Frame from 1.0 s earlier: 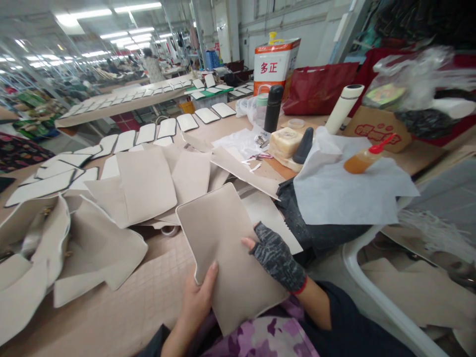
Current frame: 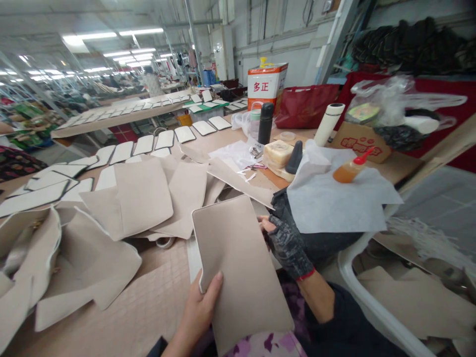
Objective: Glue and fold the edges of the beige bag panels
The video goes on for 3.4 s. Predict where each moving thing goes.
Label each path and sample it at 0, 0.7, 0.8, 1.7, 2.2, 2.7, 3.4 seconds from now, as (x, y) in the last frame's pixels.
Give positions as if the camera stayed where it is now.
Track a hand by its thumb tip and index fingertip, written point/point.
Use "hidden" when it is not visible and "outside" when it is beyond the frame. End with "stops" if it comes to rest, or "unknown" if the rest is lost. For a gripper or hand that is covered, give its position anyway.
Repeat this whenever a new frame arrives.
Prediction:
beige bag panel: (239, 273) (367, 280) stops
beige bag panel: (239, 182) (239, 182) (239, 182) (215, 233) (218, 258) stops
left hand: (221, 273)/(221, 267) (255, 267)/(259, 257) (250, 266)/(254, 257) (211, 243)/(210, 234) (203, 264)/(203, 251) (205, 259)/(200, 247) (204, 256)/(199, 245)
right hand: (264, 221)/(256, 223) (331, 244)/(320, 233) (283, 223)/(285, 212) (237, 262)/(223, 254) (242, 233)/(235, 234) (243, 236)/(240, 247) (250, 256)/(247, 257)

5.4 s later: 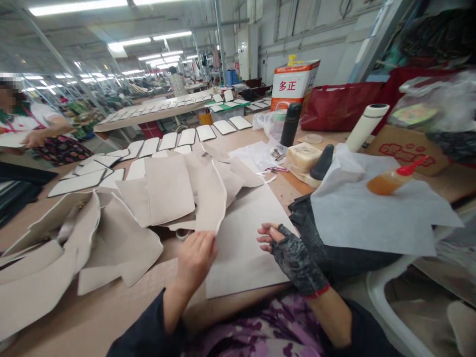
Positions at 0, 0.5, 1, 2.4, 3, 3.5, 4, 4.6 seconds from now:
beige bag panel: (208, 196) (242, 257) (238, 266) (259, 265) (259, 253) (259, 251) (260, 254) (254, 260)
left hand: (215, 244)/(216, 236) (249, 252)/(249, 261) (250, 244)/(244, 254) (229, 224)/(237, 220) (245, 235)/(254, 234) (241, 234)/(248, 233) (258, 233)/(265, 234) (257, 236)/(260, 239)
right hand: (268, 228)/(263, 228) (256, 238)/(253, 244) (247, 250)/(252, 255) (273, 246)/(258, 238) unknown

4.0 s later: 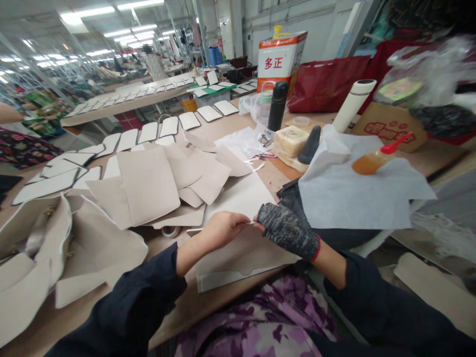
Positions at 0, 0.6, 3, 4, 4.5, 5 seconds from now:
beige bag panel: (245, 250) (239, 257) (413, 288) stops
beige bag panel: (210, 178) (210, 178) (222, 250) (222, 258) (229, 263) (243, 257)
left hand: (244, 226)/(252, 226) (243, 229)/(247, 231) (237, 235)/(234, 243) (212, 231)/(209, 243) (236, 230)/(233, 244) (216, 224)/(222, 210)

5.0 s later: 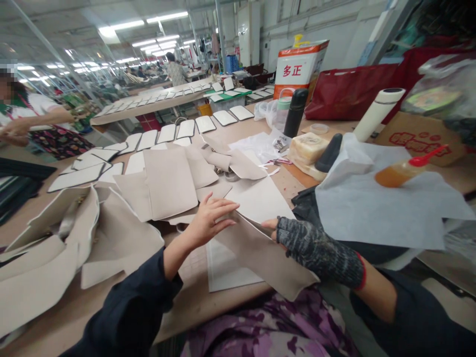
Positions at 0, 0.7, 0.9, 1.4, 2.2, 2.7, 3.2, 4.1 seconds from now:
beige bag panel: (264, 256) (266, 246) (268, 246) (265, 245) (262, 250) (266, 255) stops
left hand: (234, 222)/(240, 209) (233, 222)/(238, 222) (236, 223)/(241, 223) (258, 224)/(262, 223) (269, 228)/(275, 227) (243, 225)/(247, 224) (237, 231)/(242, 228) (239, 224)/(235, 232)
right hand: (281, 240)/(259, 228) (284, 220)/(280, 223) (283, 219)/(279, 222) (277, 225)/(272, 221) (286, 225)/(278, 225) (288, 227)/(288, 230) (291, 220)/(286, 218) (291, 224)/(295, 227)

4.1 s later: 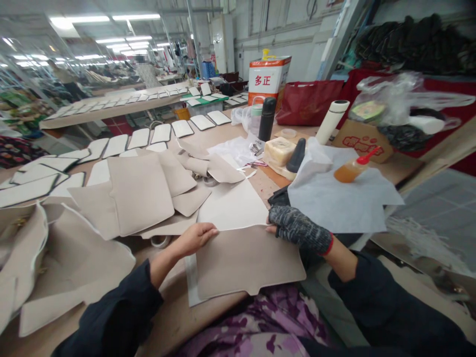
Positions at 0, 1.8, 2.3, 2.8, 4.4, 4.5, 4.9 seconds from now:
beige bag panel: (247, 260) hidden (404, 283) stops
beige bag panel: (225, 170) (225, 170) (227, 165) (225, 253) (226, 237) (227, 249) (222, 290)
left hand: (218, 231)/(215, 240) (232, 197)/(231, 195) (210, 185)/(218, 180) (214, 280)/(222, 270) unknown

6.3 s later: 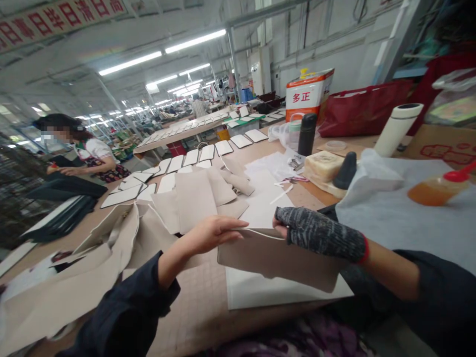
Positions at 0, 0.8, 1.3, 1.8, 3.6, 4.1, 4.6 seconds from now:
beige bag panel: (275, 258) (269, 262) (271, 262) (272, 257) (291, 307) hidden hidden
beige bag panel: (196, 199) (196, 199) (196, 199) (196, 199) (196, 199) (196, 199) (197, 210)
left hand: (242, 236)/(251, 227) (241, 235)/(245, 235) (264, 242)/(273, 238) unknown
right hand: (279, 223)/(275, 228) (284, 243)/(282, 236) (278, 238)/(276, 235) (298, 235)/(293, 232) (325, 272)/(327, 278) unknown

